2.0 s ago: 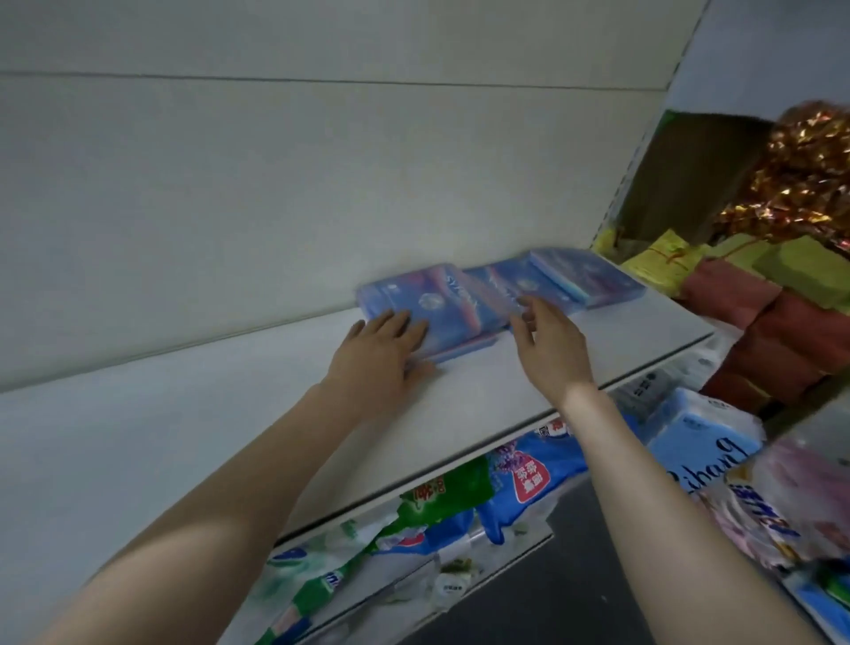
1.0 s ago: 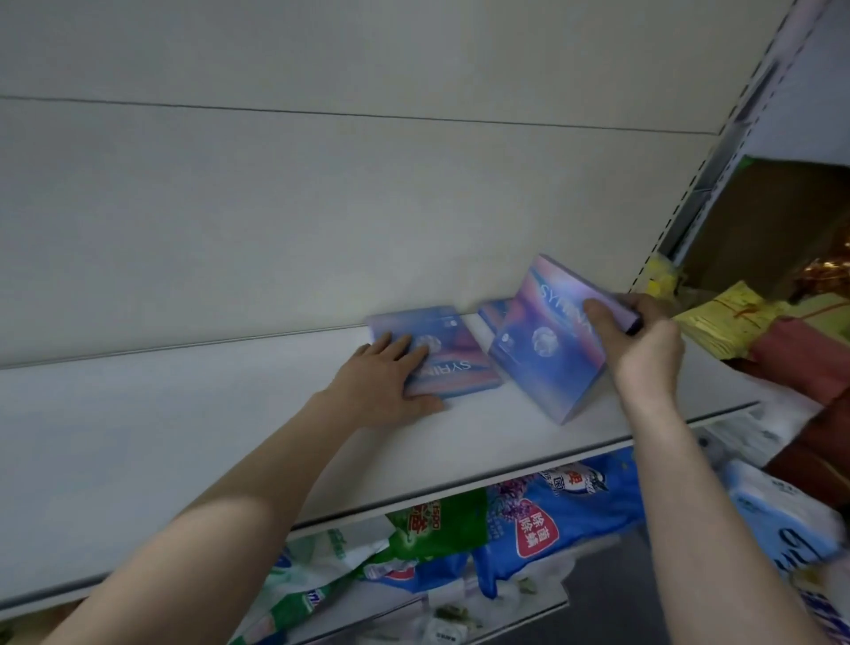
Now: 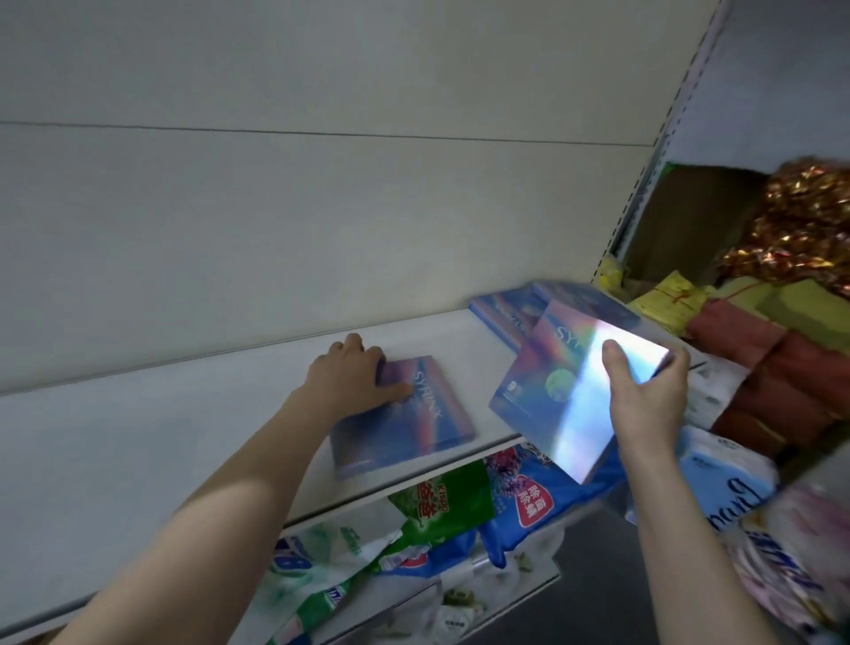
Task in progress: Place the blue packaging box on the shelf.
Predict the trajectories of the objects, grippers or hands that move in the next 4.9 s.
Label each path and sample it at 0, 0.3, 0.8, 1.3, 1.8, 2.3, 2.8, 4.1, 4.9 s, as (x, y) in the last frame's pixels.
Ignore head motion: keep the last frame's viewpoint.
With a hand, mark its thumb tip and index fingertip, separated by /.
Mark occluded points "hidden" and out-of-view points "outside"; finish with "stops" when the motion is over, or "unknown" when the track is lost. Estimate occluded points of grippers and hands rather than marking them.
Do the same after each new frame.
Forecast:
blue holographic SYRINX box: (571, 387) (536, 414) (488, 449) outside outside hidden hidden hidden hidden
blue holographic SYRINX box: (401, 415) (376, 455) (299, 448) outside hidden hidden hidden hidden hidden
left hand: (415, 390)/(379, 362) (386, 452)/(352, 382) (265, 404)/(270, 399) outside unknown
right hand: (617, 342)/(641, 347) (590, 369)/(614, 371) (540, 390)/(563, 397) (381, 579)/(399, 576) outside unknown

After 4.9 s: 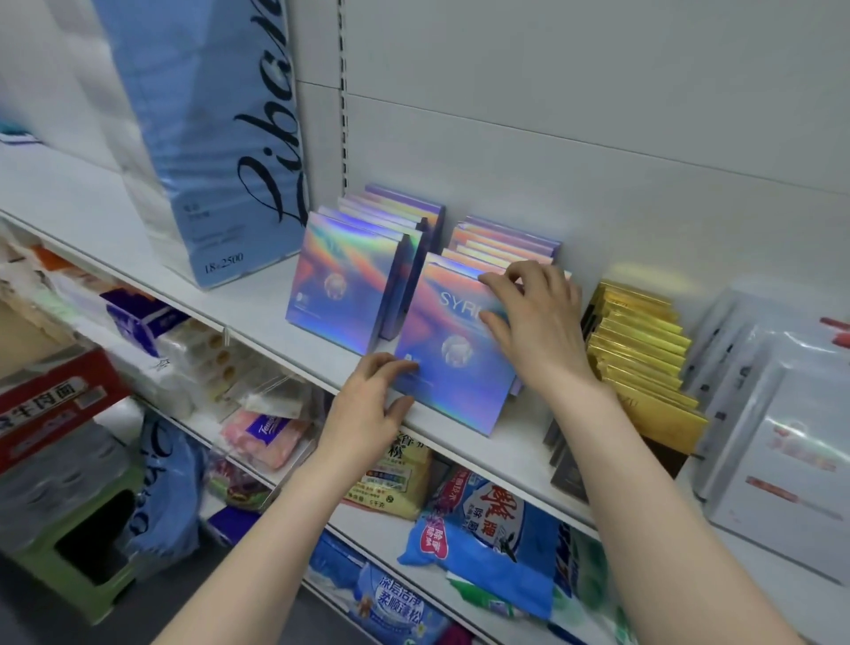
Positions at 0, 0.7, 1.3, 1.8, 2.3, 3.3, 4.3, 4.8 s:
left hand: (408, 396)/(416, 362) (449, 500)/(467, 482) outside unknown
right hand: (489, 314)/(491, 281) (606, 545)/(615, 506) outside unknown

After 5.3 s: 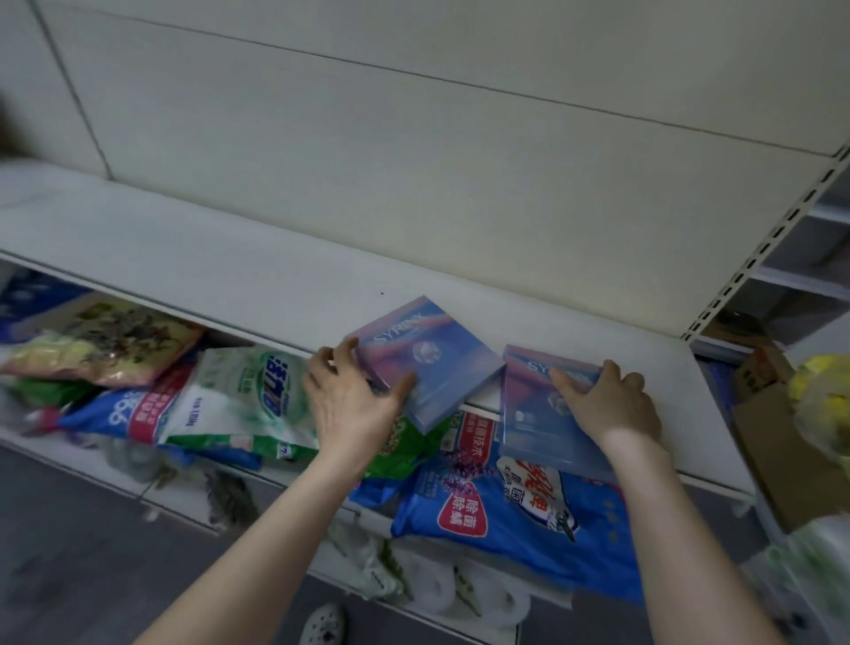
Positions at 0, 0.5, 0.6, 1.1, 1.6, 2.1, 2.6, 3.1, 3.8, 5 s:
blue holographic SYRINX box: (425, 359) (370, 375) (365, 382) (235, 417) outside outside outside outside outside outside
blue holographic SYRINX box: (558, 410) (507, 395) (499, 398) (322, 419) (28, 423) outside outside outside outside outside
left hand: (413, 378)/(355, 343) (323, 391)/(287, 353) (313, 399)/(316, 360) (154, 397)/(166, 384) outside outside outside outside outside outside
right hand: (553, 369)/(610, 363) (484, 375)/(553, 342) (474, 381)/(547, 330) (355, 361)/(368, 365) (66, 367)/(80, 367) outside outside outside outside outside

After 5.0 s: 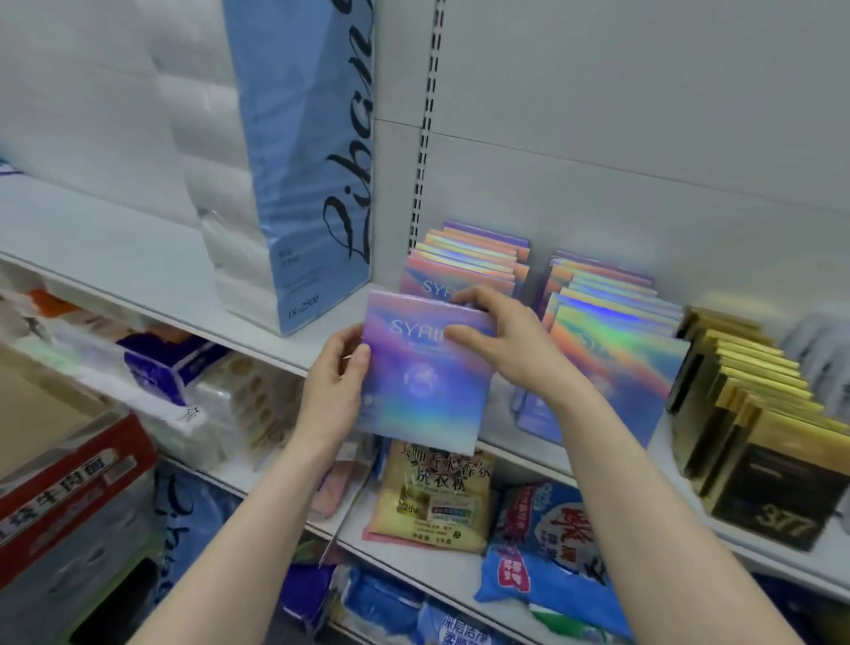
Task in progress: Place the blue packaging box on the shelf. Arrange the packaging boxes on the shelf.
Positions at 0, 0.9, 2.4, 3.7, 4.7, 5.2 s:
blue holographic SYRINX box: (611, 379) (611, 379) (611, 379) (611, 379) (611, 379) (595, 386)
blue holographic SYRINX box: (422, 372) (446, 338) (436, 313) (442, 321) (435, 313) (436, 315)
left hand: (368, 348)/(371, 330) (411, 352)/(404, 303) (424, 304)/(417, 234) (430, 292)/(427, 221) (412, 301)/(422, 246) (509, 412)/(540, 330)
right hand: (448, 330)/(449, 307) (486, 333)/(497, 286) (447, 312)/(488, 257) (484, 238)/(511, 235) (451, 324)/(478, 257) (583, 429)/(645, 320)

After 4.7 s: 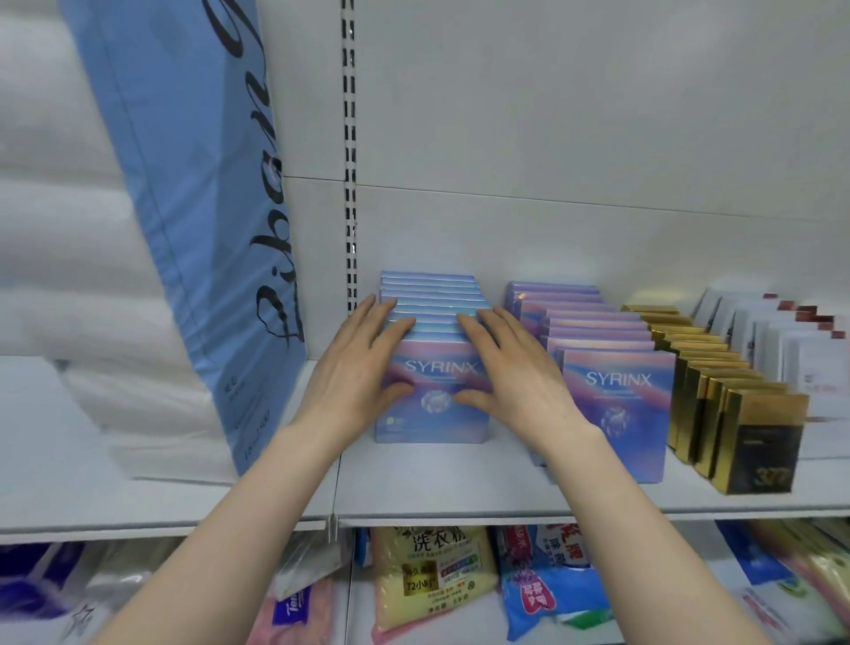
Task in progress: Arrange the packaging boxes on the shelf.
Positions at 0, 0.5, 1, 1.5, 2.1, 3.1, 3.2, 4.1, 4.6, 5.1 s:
blue holographic SYRINX box: (616, 414) (610, 417) (580, 384) (583, 388) (583, 389) (594, 387) stops
row of blue SYRINX boxes: (578, 319) (578, 319) (561, 303) stops
row of gold and black 377 boxes: (720, 399) (720, 399) (720, 399) (720, 399) (720, 399) (703, 385) (697, 372) (686, 374) (697, 375) (717, 375)
left hand: (407, 388)/(400, 323) (559, 479)/(566, 386) (555, 394)/(574, 329) (575, 372)/(557, 297) (558, 407)/(568, 325) (731, 442)/(727, 360) (714, 418)/(728, 351) (730, 406)/(699, 330) (731, 410)/(697, 332) (714, 423)/(725, 349)
right hand: (459, 401)/(467, 320) (619, 464)/(656, 351) (599, 418)/(617, 330) (601, 375)/(600, 307) (593, 400)/(604, 318) (729, 444)/(734, 355) (718, 432)/(724, 358) (691, 318)/(678, 300) (720, 324)/(699, 305) (753, 419)/(748, 346)

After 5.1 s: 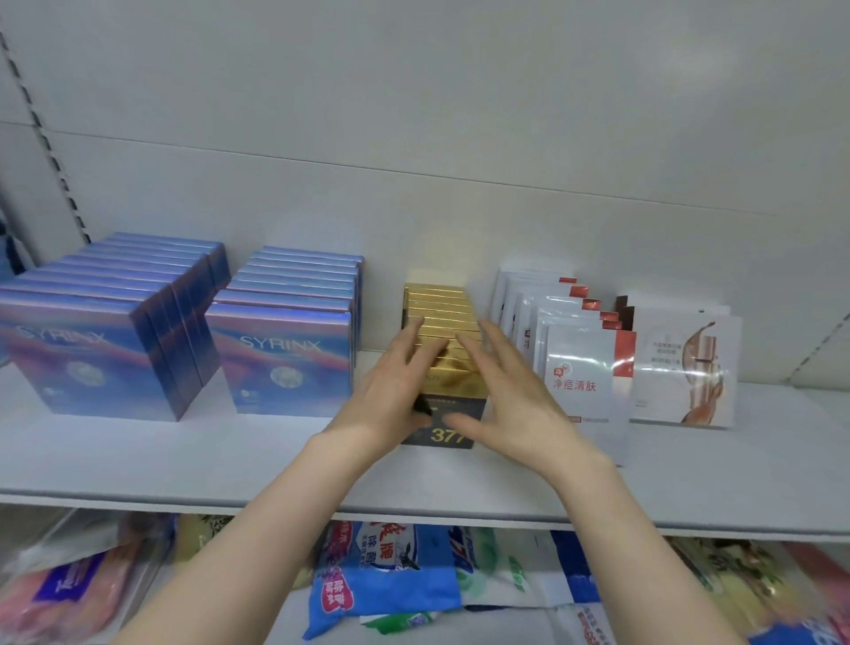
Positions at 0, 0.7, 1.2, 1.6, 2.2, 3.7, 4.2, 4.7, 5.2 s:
row of white and red boxes: (571, 359) (565, 369) (543, 345) (548, 343) (547, 343) (554, 344) (563, 344) stops
white boxes with serum bottle picture: (683, 366) (683, 366) (683, 366) (683, 366) (683, 366) (683, 366) (683, 366) (668, 364) (665, 342)
left hand: (430, 415)/(444, 332) (508, 425)/(522, 344) (528, 382)/(543, 313) (545, 376)/(546, 303) (550, 371)/(554, 300) (542, 353)/(559, 281) (544, 359)/(558, 293) (646, 408)/(688, 352) (634, 364)/(659, 297)
right hand: (442, 411)/(457, 328) (584, 419)/(620, 323) (562, 401)/(588, 304) (574, 268)/(554, 278) (537, 260)/(513, 266) (576, 357)/(589, 291) (592, 362)/(608, 291) (692, 405)/(715, 311) (690, 360)/(712, 306)

